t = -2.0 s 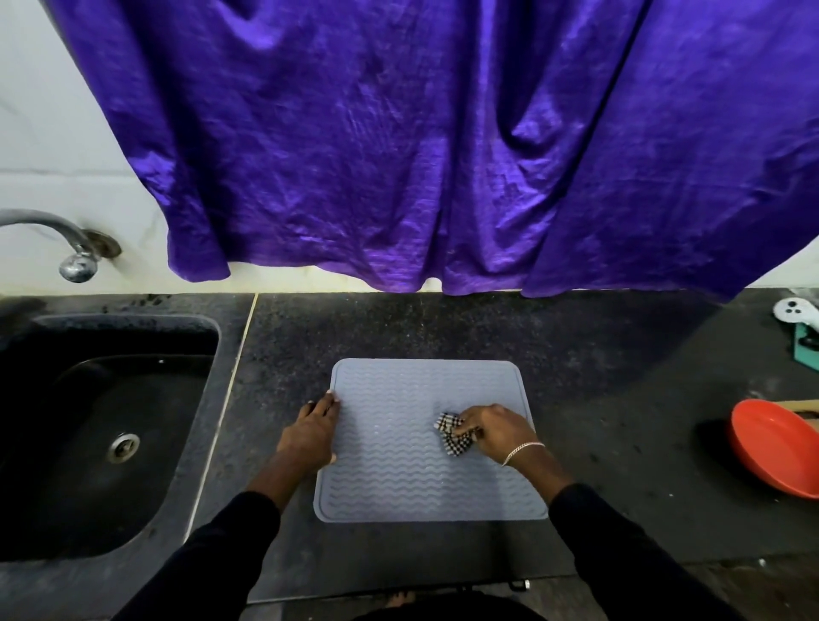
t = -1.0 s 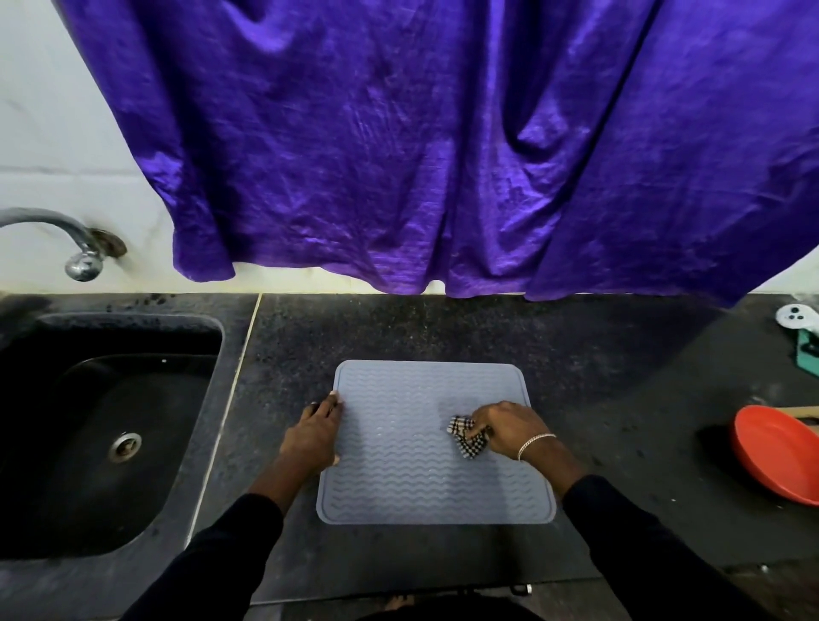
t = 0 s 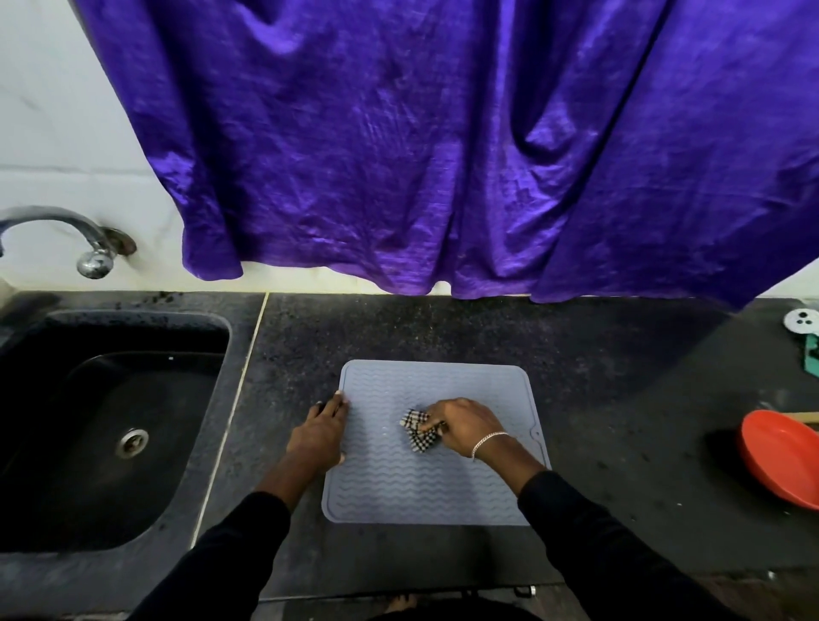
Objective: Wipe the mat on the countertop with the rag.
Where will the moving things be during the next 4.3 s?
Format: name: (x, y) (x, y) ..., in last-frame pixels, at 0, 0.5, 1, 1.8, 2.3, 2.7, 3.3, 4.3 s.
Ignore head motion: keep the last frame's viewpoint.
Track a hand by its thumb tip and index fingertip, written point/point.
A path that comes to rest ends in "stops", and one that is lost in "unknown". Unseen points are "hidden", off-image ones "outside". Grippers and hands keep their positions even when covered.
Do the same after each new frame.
black and white checkered rag: (422, 430) (432, 428) (424, 436) (418, 434) (391, 436) (371, 427) (373, 428) (346, 454)
left hand: (342, 459)/(343, 397) (342, 458)/(344, 396) (340, 458)/(342, 397) (342, 458)/(344, 397) (341, 460)/(343, 397) (341, 461)/(343, 398) (333, 459)/(343, 396) (324, 464)/(342, 397)
right hand: (439, 435)/(418, 425) (448, 435)/(431, 423) (445, 444)/(420, 435) (433, 438)/(413, 428) (412, 443)/(389, 436) (392, 432)/(371, 422) (396, 430)/(376, 421) (362, 460)/(349, 451)

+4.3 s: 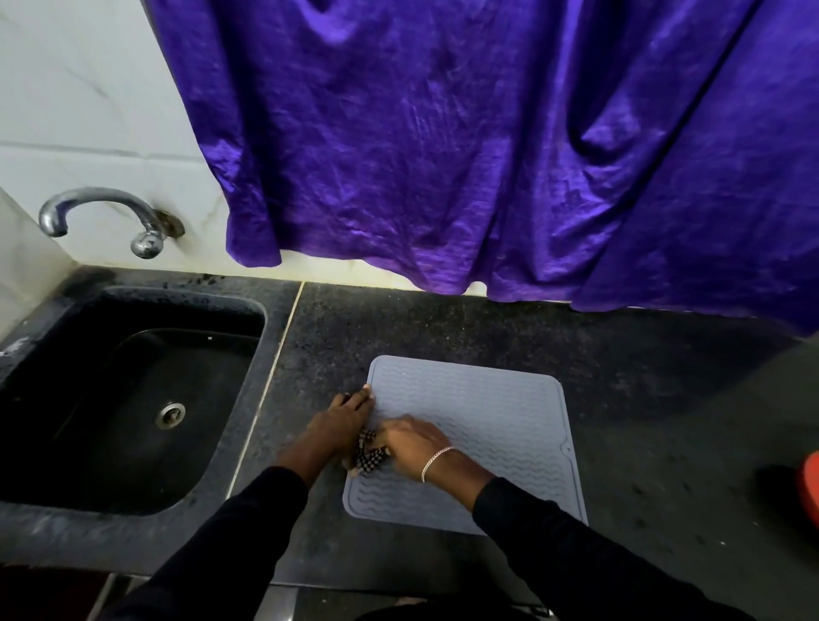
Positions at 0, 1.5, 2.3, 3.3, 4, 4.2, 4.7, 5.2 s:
black and white checkered rag: (370, 451) (409, 451) (431, 456) (470, 452) (485, 456) (477, 464) (497, 457) (523, 469)
left hand: (348, 457)/(369, 392) (355, 440)/(374, 391) (351, 445)/(373, 389) (358, 451)/(384, 394) (356, 441)/(387, 393) stops
right hand: (386, 459)/(373, 447) (426, 466)/(403, 451) (455, 467)/(427, 454) (486, 468)/(465, 448) (503, 469)/(475, 451) (497, 481)/(471, 465) (517, 472)/(490, 455) (548, 483)/(520, 469)

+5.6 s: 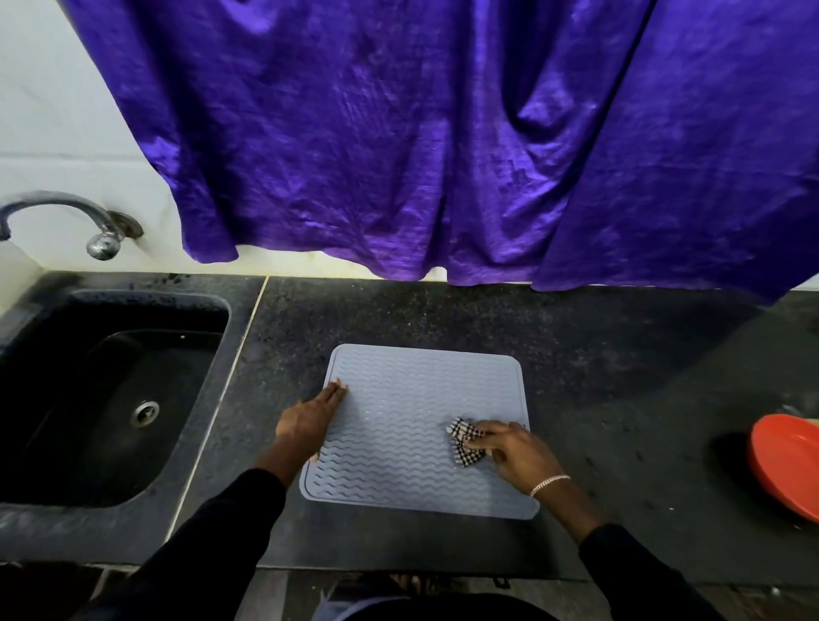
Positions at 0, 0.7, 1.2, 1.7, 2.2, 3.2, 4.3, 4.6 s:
black and white checkered rag: (467, 442) (487, 442) (508, 436) (523, 448) (500, 467) (483, 457) (424, 466) (414, 456)
left hand: (311, 427)/(342, 378) (311, 429)/(341, 380) (315, 427)/(341, 379) (311, 425)/(341, 380) (312, 426)/(341, 379) (311, 439)/(337, 384) (308, 447)/(337, 387) (311, 445)/(337, 387)
right hand: (494, 453)/(464, 443) (512, 459)/(484, 445) (528, 449)/(507, 430) (549, 461)/(519, 446) (532, 484)/(500, 473) (512, 470)/(478, 459) (449, 477)/(423, 469) (439, 461)/(413, 457)

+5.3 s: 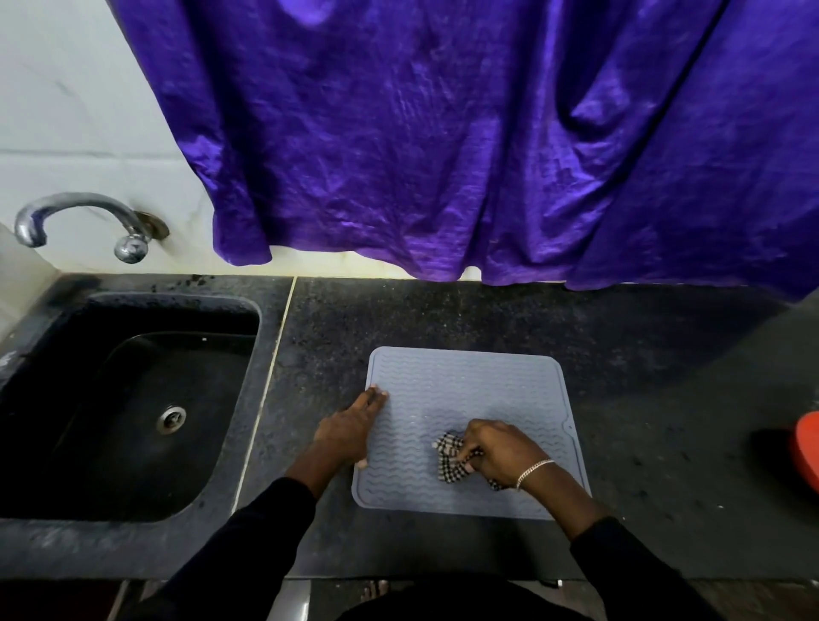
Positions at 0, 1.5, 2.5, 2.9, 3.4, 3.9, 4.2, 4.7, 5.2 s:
black and white checkered rag: (454, 457) (403, 459) (410, 464) (374, 459) (393, 465) (389, 487) (417, 479) (442, 492) (451, 490)
right hand: (469, 464)/(455, 457) (418, 465)/(397, 459) (429, 473)/(408, 464) (395, 471)/(372, 463) (410, 467)/(396, 460) (407, 500)/(391, 487) (430, 485)/(416, 478) (460, 507)/(442, 494) (469, 504)/(448, 489)

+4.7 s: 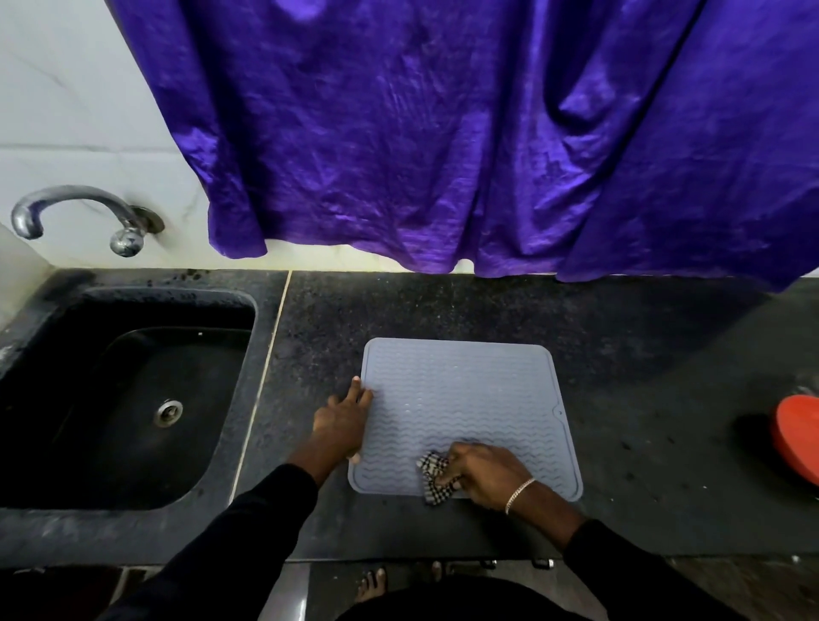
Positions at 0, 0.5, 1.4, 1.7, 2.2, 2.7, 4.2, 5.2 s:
black and white checkered rag: (436, 476) (445, 474) (505, 480) (501, 471) (533, 481) (534, 480) (546, 452) (453, 409)
left hand: (355, 440)/(366, 389) (355, 432)/(367, 388) (357, 434)/(369, 388) (356, 432)/(369, 388) (354, 441)/(369, 387) (355, 441)/(369, 387) (356, 438)/(367, 389) (456, 401)/(453, 397)
right hand: (454, 489)/(436, 478) (462, 487)/(442, 474) (522, 493)/(499, 476) (521, 482)/(498, 466) (552, 492)/(528, 482) (555, 494)/(527, 482) (562, 470)/(538, 457) (462, 417)/(440, 361)

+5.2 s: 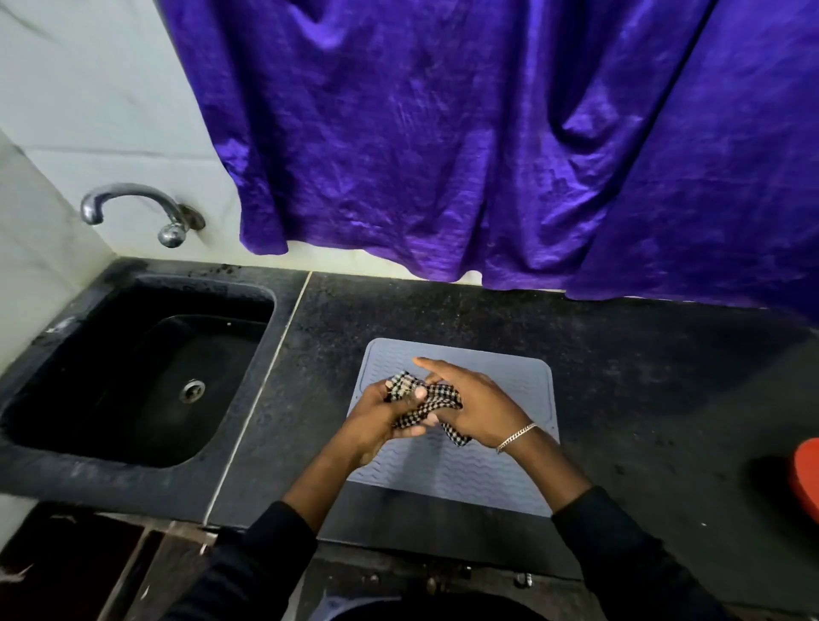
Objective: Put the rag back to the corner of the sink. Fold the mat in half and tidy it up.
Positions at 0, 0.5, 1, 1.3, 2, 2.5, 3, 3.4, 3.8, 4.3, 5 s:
black and white checkered rag: (426, 402) (357, 389) (238, 353) (170, 341) (121, 297) (118, 273) stops
left hand: (428, 393)/(429, 391) (339, 374)/(344, 378) (205, 339)/(215, 342) (144, 344)/(137, 331) (96, 304)/(86, 292) (96, 283)/(82, 272) (101, 284)/(97, 274) (104, 303)/(90, 282) (116, 308)/(99, 283) (235, 343)/(222, 312) (393, 404)/(377, 365)
right hand: (435, 411)/(417, 355) (359, 381)/(370, 351) (237, 346)/(246, 324) (168, 336)/(183, 312) (127, 289)/(128, 276) (130, 264)/(125, 256) (134, 265)/(138, 264) (122, 278)/(126, 263) (134, 304)/(152, 280) (253, 342)/(274, 308) (454, 407)/(481, 381)

